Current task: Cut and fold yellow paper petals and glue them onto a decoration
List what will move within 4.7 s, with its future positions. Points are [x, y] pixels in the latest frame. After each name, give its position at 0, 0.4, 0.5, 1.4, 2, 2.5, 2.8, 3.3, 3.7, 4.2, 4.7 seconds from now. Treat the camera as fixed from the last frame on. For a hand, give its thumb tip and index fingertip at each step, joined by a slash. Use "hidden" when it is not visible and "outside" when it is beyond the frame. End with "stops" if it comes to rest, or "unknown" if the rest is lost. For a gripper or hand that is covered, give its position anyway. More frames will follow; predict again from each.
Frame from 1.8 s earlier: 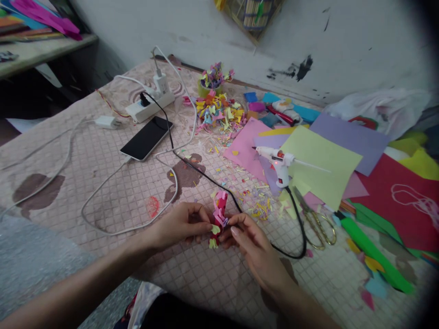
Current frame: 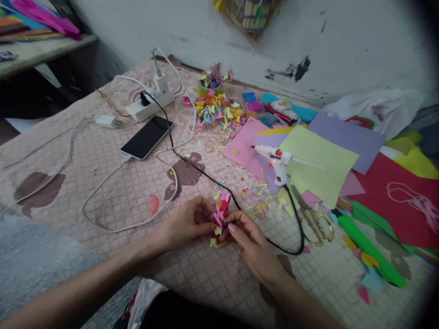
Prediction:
left hand: [220, 228]/[212, 215] [219, 229]/[212, 214] [219, 229]/[212, 213] [219, 229]/[210, 212] [219, 229]/[211, 213] [219, 230]/[213, 217] [217, 230]/[213, 224] [206, 220]/[204, 217] [202, 186]/[199, 185] [222, 162]/[219, 164] [220, 175]/[217, 174]
right hand: [230, 225]/[228, 224] [233, 225]/[231, 222] [236, 224]/[233, 220] [233, 229]/[230, 228] [233, 228]/[230, 228] [233, 229]/[230, 228] [234, 229]/[231, 227] [238, 229]/[235, 227] [272, 222]/[267, 220] [307, 214]/[303, 210] [300, 218]/[295, 213]

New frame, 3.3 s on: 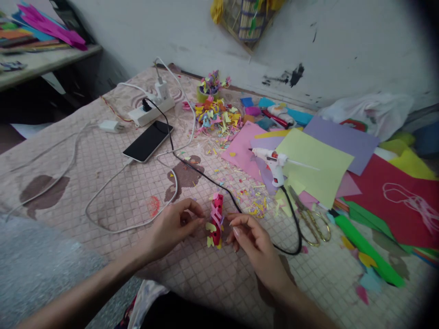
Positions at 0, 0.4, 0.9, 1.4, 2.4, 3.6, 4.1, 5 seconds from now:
left hand: [205, 220]/[203, 217] [201, 186]/[199, 186] [220, 164]/[218, 166] [218, 176]/[215, 176] [213, 195]/[211, 193] [210, 195]/[207, 194] [202, 221]/[200, 219] [209, 230]/[206, 228]
right hand: [236, 229]/[233, 227] [268, 221]/[263, 219] [303, 213]/[299, 209] [296, 217]/[292, 213] [287, 225]/[284, 219] [281, 228]/[276, 221] [268, 233]/[262, 228] [265, 232]/[260, 229]

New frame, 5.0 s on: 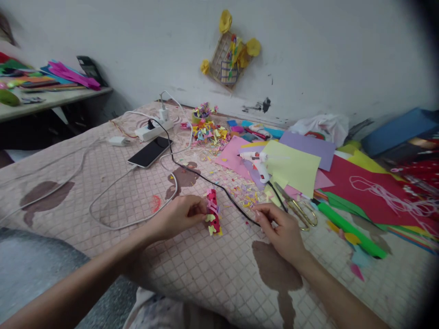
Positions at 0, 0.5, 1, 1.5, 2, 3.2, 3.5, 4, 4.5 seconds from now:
white hot glue gun: [257, 161] [257, 161] [257, 161] [257, 161] [257, 161] [257, 161] [257, 161] [258, 159] [282, 153]
red paper decoration with petals: [213, 212] [214, 212] [214, 212] [214, 212] [214, 212] [216, 171] [217, 163] [223, 150] [225, 146]
small yellow paper petal: [210, 218] [210, 217] [210, 217] [210, 217] [210, 217] [213, 177] [214, 168] hidden hidden
left hand: [209, 216]/[206, 217] [202, 188]/[197, 192] [221, 175]/[216, 177] [232, 165]/[225, 168] [216, 182]/[210, 185] [223, 159]/[210, 157] [224, 152]/[213, 148] [231, 143]/[224, 138] [233, 139]/[227, 137]
right hand: [258, 215]/[254, 213] [306, 189]/[303, 188] [282, 200]/[281, 199] [280, 201]/[278, 200] [280, 200]/[277, 201] [279, 200]/[277, 198] [277, 200]/[275, 198] [262, 172]/[264, 168] [277, 164]/[278, 166]

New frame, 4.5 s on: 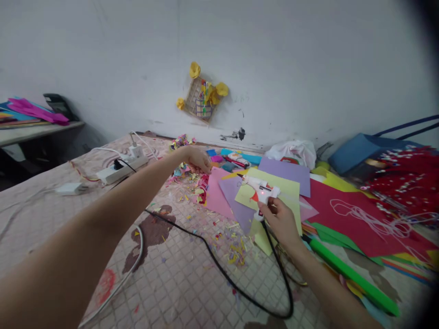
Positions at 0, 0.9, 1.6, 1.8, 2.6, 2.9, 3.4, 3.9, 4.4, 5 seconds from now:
white hot glue gun: [261, 191] [242, 205] stops
red paper decoration with petals: [202, 186] [213, 193] stops
pale yellow paper strip: [261, 237] [261, 237] [261, 237] [261, 237] [261, 237] [261, 237] [265, 228] [273, 225] [294, 248] [268, 256]
gold-handled scissors: [290, 260] [290, 260] [290, 260] [290, 260] [290, 260] [321, 290] [347, 294] [372, 324] stops
left hand: [210, 177]/[204, 174] [215, 172]/[209, 175] [229, 247]/[227, 252] [236, 261]/[236, 264] [261, 283]/[265, 291] [257, 287]/[262, 296] [253, 284]/[258, 293] [252, 286]/[257, 295] [256, 268]/[253, 248] [257, 274]/[251, 268]
right hand: [259, 203]/[261, 203] [246, 219]/[246, 214] [286, 239]/[287, 241] [276, 244]/[276, 243] [277, 229]/[281, 231] [281, 246]/[287, 245] [297, 229]/[297, 227] [291, 217]/[292, 218] [316, 245]/[324, 245] [309, 245]/[293, 243]

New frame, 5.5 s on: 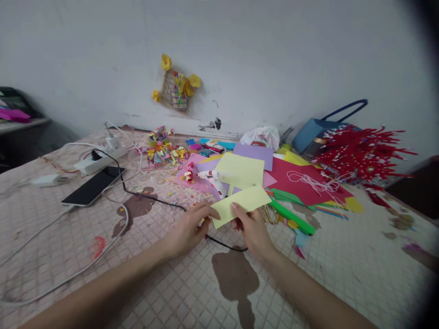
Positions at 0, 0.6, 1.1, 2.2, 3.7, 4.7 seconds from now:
pale yellow paper strip: [240, 205] [245, 207] [242, 233] [235, 255] stops
left hand: [206, 223]/[219, 221] [217, 216]/[214, 219] [214, 213]/[210, 214] [221, 232]/[214, 226] [221, 237]/[215, 223] [217, 215]/[211, 228]
right hand: [234, 204]/[235, 211] [226, 214]/[226, 224] [222, 224]/[221, 215] [219, 229]/[224, 231] [217, 233]/[222, 238] [220, 226]/[224, 233]

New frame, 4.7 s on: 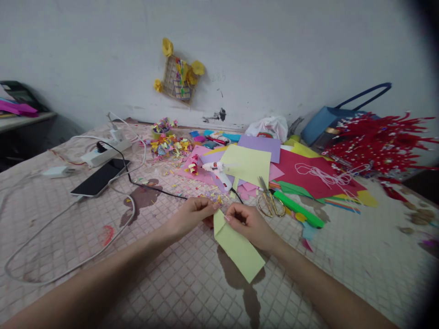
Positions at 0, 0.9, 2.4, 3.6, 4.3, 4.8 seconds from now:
left hand: [223, 206]/[216, 219] [224, 215]/[215, 219] [224, 218]/[214, 223] [221, 214]/[214, 220] [223, 212]/[217, 225] [225, 221]/[216, 228]

